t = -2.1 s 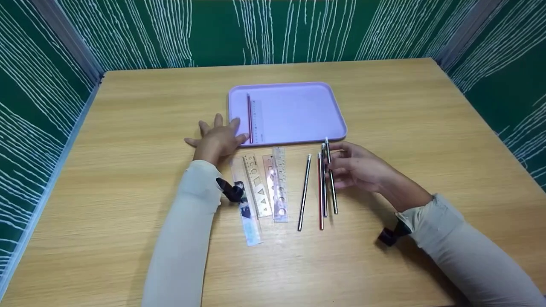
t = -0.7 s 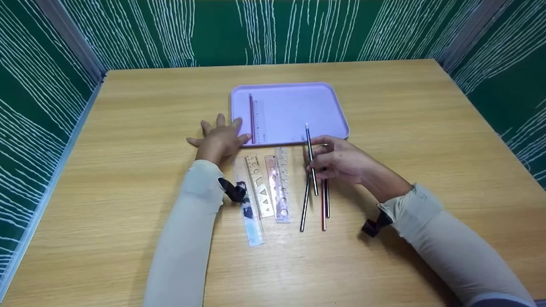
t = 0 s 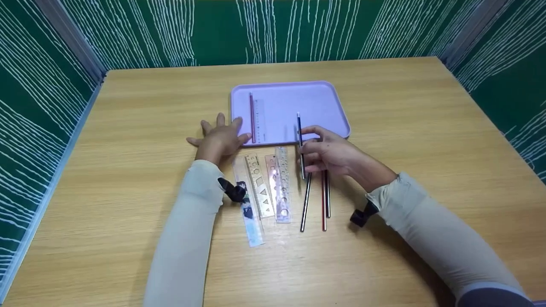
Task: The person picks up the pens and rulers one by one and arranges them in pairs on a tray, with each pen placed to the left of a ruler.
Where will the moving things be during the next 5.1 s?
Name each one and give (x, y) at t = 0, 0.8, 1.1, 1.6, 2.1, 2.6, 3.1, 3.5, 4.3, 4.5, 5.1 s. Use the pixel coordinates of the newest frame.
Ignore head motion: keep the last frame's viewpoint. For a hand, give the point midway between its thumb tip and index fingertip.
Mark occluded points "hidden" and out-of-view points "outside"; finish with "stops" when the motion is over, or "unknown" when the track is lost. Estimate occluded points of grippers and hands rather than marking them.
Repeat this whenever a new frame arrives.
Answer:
dark striped pencil: (301, 146) (288, 131) (285, 127) (280, 122) (277, 117) (274, 114) (272, 114) (270, 114) stops
right hand: (310, 141) (298, 125) (294, 121) (288, 117) (286, 111) (284, 108) (281, 109) (280, 110) (278, 113) (278, 113) (283, 111)

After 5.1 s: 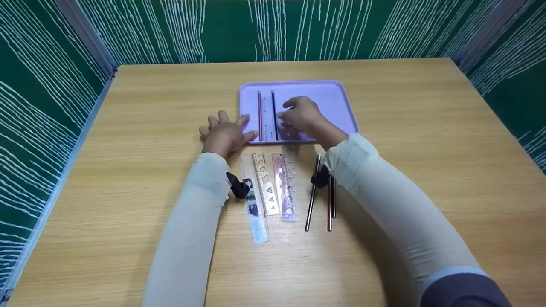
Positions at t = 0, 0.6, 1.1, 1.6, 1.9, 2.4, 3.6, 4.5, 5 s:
right hand: (291, 110) (301, 133) (300, 151) (300, 157) (300, 159) (300, 160) (299, 158) (299, 156) (301, 151)

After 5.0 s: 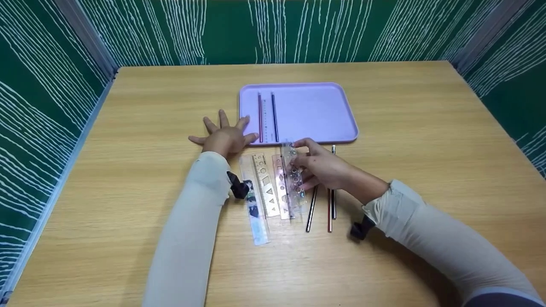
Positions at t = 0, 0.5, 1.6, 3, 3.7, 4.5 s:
clear patterned ruler: (292, 177) (294, 169) (294, 142) (288, 118) (287, 113) (283, 116)
right hand: (302, 152) (302, 157) (304, 131) (301, 106) (297, 103) (295, 111)

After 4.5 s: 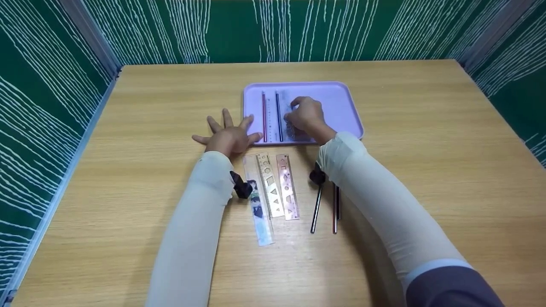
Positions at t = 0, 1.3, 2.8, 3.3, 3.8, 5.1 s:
right hand: (299, 110) (312, 111) (347, 149) (345, 160) (347, 166) (346, 168)

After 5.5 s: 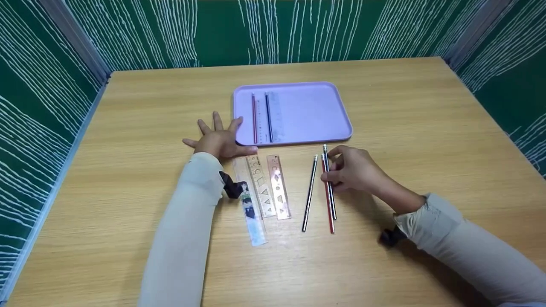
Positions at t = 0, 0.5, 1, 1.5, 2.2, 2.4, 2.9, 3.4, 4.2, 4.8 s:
red striped pencil: (328, 194) (330, 194) (331, 196) (332, 198) (338, 193) (338, 189) (337, 178) (332, 167) (328, 166) (322, 150)
right hand: (335, 167) (336, 170) (336, 174) (338, 177) (342, 169) (342, 164) (338, 160) (335, 156) (331, 155) (328, 145)

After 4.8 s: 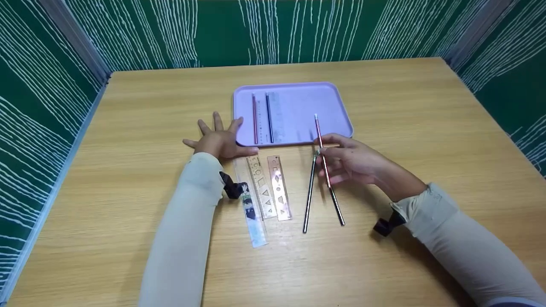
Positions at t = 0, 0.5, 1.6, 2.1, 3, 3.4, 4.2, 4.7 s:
red striped pencil: (322, 151) (319, 150) (301, 129) (296, 122) (291, 117) (287, 115) stops
right hand: (328, 145) (326, 149) (310, 130) (305, 121) (301, 115) stops

